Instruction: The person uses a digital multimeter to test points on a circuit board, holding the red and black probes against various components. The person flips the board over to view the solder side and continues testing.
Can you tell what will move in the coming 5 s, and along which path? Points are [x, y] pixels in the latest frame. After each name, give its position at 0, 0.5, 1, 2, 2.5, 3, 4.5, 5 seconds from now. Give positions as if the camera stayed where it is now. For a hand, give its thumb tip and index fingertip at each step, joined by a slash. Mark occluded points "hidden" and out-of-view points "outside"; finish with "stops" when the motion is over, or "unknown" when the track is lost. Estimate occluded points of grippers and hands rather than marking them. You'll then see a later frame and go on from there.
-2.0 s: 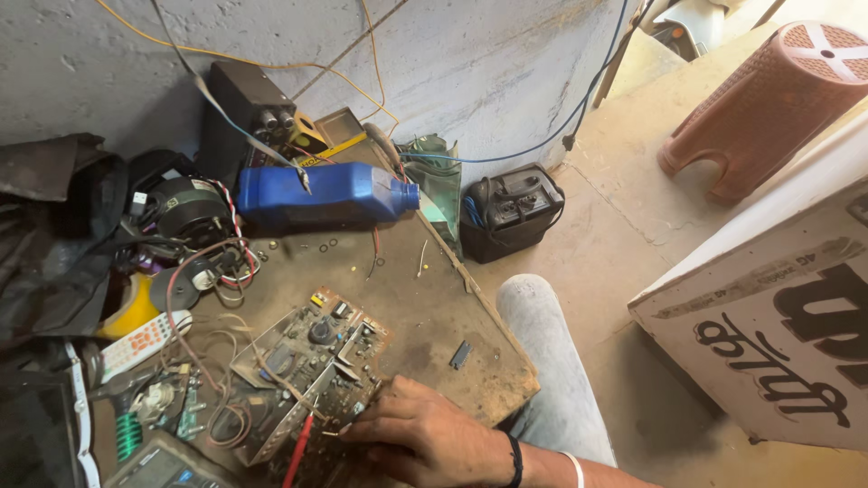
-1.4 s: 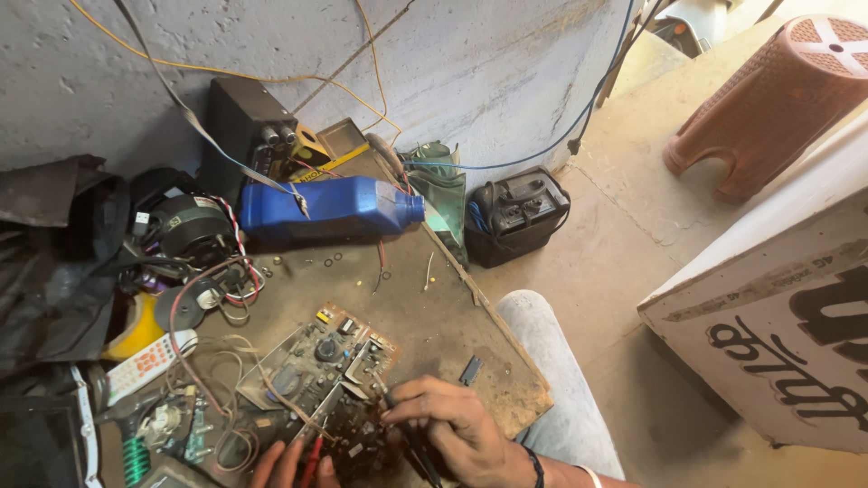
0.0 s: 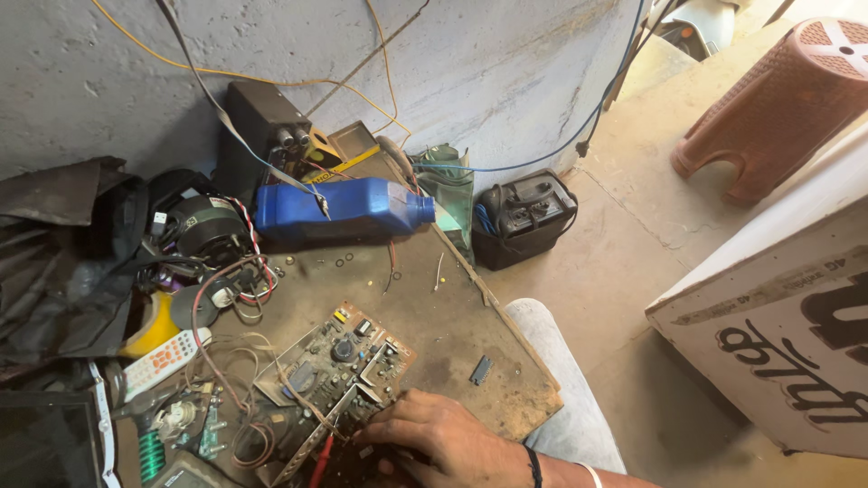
black multimeter probe: hidden hidden [396, 455] [421, 446] [541, 310] [545, 305] [428, 428] [442, 435]
left hand: [306, 444]/[292, 431] [381, 454]/[373, 440] [377, 454]/[366, 447] unknown
right hand: [389, 464]/[365, 442] [386, 465]/[364, 441] [382, 460]/[356, 429] [386, 440]/[361, 419] [524, 295]/[534, 262] [521, 297]/[523, 275] [418, 440]/[398, 416] [427, 445]/[409, 418]

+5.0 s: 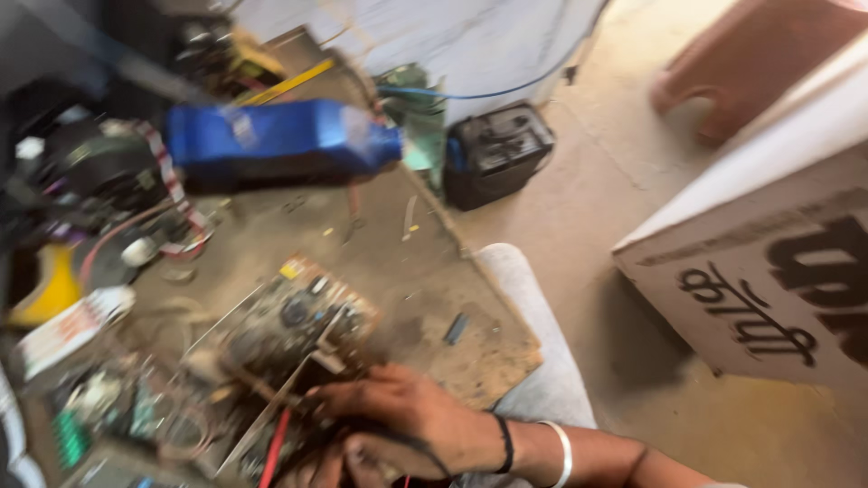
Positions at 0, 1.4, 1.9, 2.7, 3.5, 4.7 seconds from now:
black multimeter probe: [373, 428] [393, 404] [399, 400] [392, 403] [398, 408] [383, 407]
left hand: [353, 434]/[338, 421] [333, 437]/[324, 431] [319, 448]/[310, 438] [321, 445]/[312, 435] [320, 446]/[312, 438] [287, 482]/[269, 481]
right hand: [354, 443]/[333, 410] [363, 395]/[351, 383] [366, 390]/[356, 388] [359, 394]/[346, 390] [356, 398]/[354, 391] [345, 400]/[340, 393]

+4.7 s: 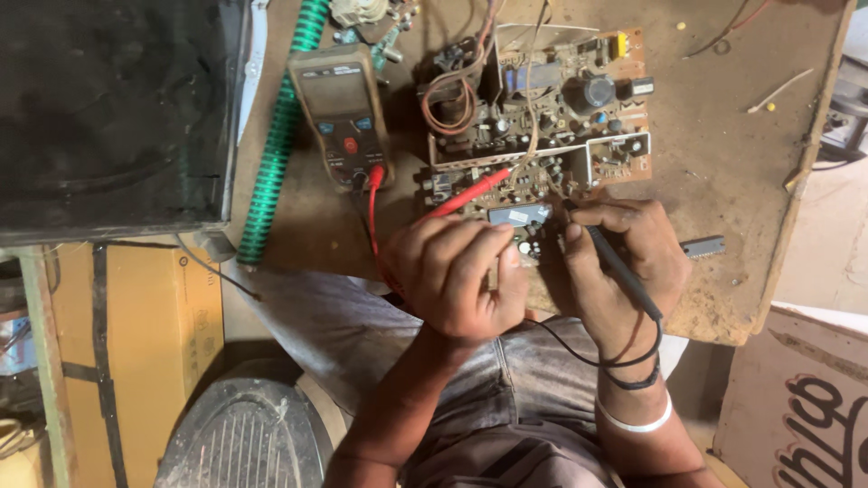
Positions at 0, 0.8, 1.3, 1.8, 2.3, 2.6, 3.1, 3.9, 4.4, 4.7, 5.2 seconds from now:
red multimeter probe: [464, 198] [408, 225] [416, 229] [428, 237] [437, 239] [439, 236] [472, 230] [460, 228] [462, 225] [465, 220] [464, 218]
black multimeter probe: [618, 270] [618, 270] [618, 271] [617, 271] [614, 272] [616, 271] [612, 270] [615, 267] [646, 272] [649, 260] [666, 245]
left hand: [509, 245]/[504, 229] [374, 269]/[363, 253] [382, 263]/[369, 250] [421, 280]/[395, 280] [435, 284]/[406, 290] [440, 283]/[411, 290] [498, 299]/[482, 299] [484, 283]/[447, 239] stops
right hand: [577, 228]/[587, 218] [576, 230]/[582, 227] [573, 230]/[580, 230] [570, 233]/[578, 231] [570, 231]/[577, 229] [572, 234]/[578, 228] [569, 231]/[578, 223] [571, 230]/[595, 212] [640, 239]/[630, 224] [638, 227]/[625, 222] [653, 252]/[676, 219]

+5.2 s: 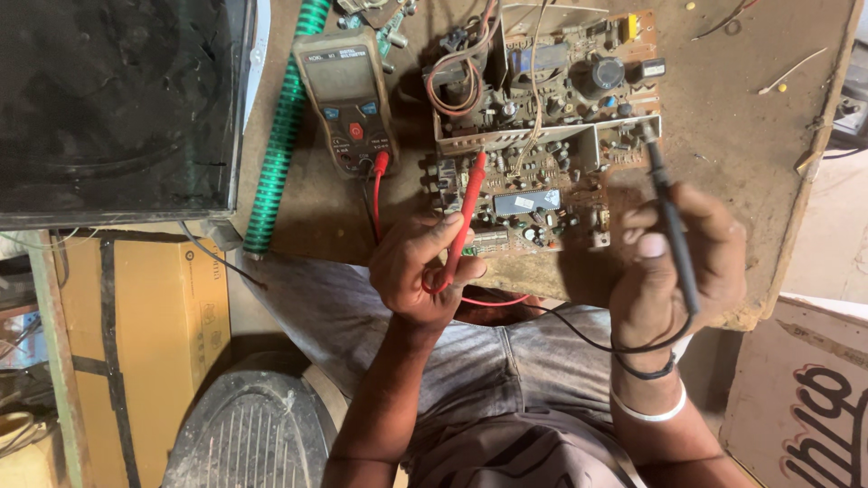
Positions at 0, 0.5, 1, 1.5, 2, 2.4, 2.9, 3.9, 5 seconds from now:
black multimeter probe: [673, 228] [752, 223] [682, 218] [670, 214] [668, 215] [657, 221] [652, 220] [669, 250] [575, 259]
right hand: [659, 234]/[682, 201] [740, 226]/[703, 211] [660, 213]/[653, 182] [636, 204]/[627, 187] [634, 204]/[622, 192] [618, 208]/[615, 194] [612, 203]/[612, 190] [634, 246]/[630, 209] [533, 244]/[541, 222]

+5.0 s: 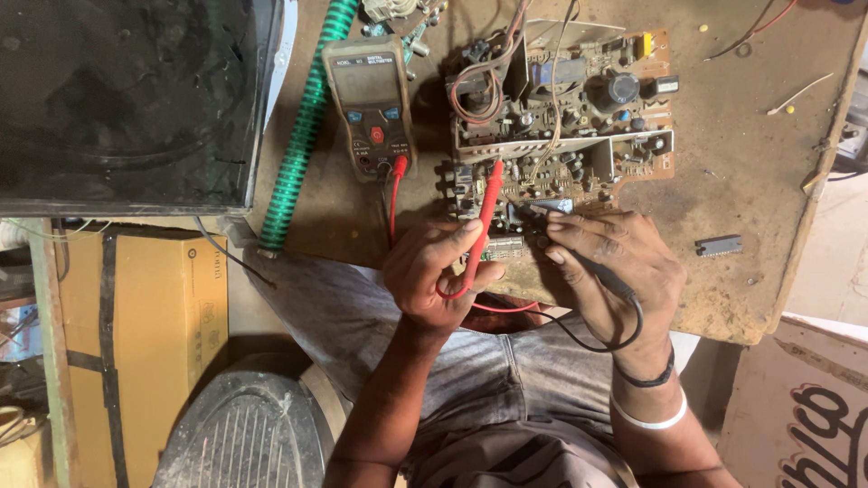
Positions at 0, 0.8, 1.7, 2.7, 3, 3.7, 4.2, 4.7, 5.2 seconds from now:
black multimeter probe: [591, 266] [699, 243] [672, 239] [646, 256] [587, 293] [599, 287] [605, 272] [644, 269] [615, 269]
right hand: [549, 249]/[559, 228] [676, 236]/[665, 231] [624, 229]/[625, 220] [598, 253]/[604, 236] [548, 281]/[554, 261] [552, 273]/[559, 262] [557, 262]/[564, 247] [608, 250]/[613, 246] [574, 253]/[583, 241]

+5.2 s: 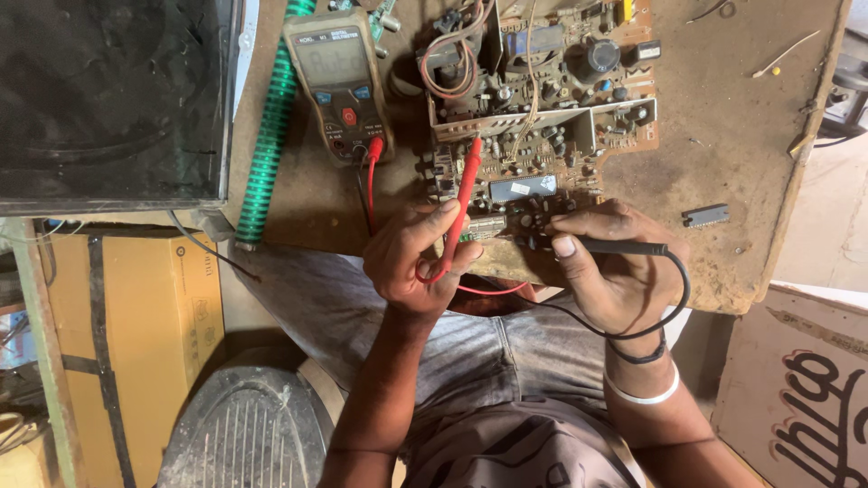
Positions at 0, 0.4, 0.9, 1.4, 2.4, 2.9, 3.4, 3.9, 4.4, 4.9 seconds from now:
red multimeter probe: [465, 190] [466, 191] [467, 192] [466, 192] [466, 191] [476, 187] [475, 184] [471, 172] stops
black multimeter probe: [601, 247] [598, 246] [598, 249] [597, 246] [598, 245] [605, 242] [602, 242] [596, 206] [622, 240] [573, 233]
circuit board: [541, 119] [541, 119] [541, 119] [541, 119] [541, 119] [555, 116] [554, 121] [556, 111] stops
left hand: [485, 246]/[451, 209] [488, 244]/[451, 209] [489, 247]/[453, 211] [491, 246]/[452, 210] [485, 244]/[447, 207] [493, 243]/[456, 206] [489, 230]/[454, 195] [481, 210]/[455, 185] [482, 220]/[452, 191] [483, 219]/[453, 189]
right hand: [559, 233]/[567, 220] [555, 235]/[566, 224] [554, 236]/[565, 225] [554, 236]/[563, 224] [555, 239]/[563, 223] [560, 236]/[568, 221] [555, 239]/[564, 220] [556, 210]/[557, 200] [585, 229]/[574, 214] [548, 218]/[551, 189]

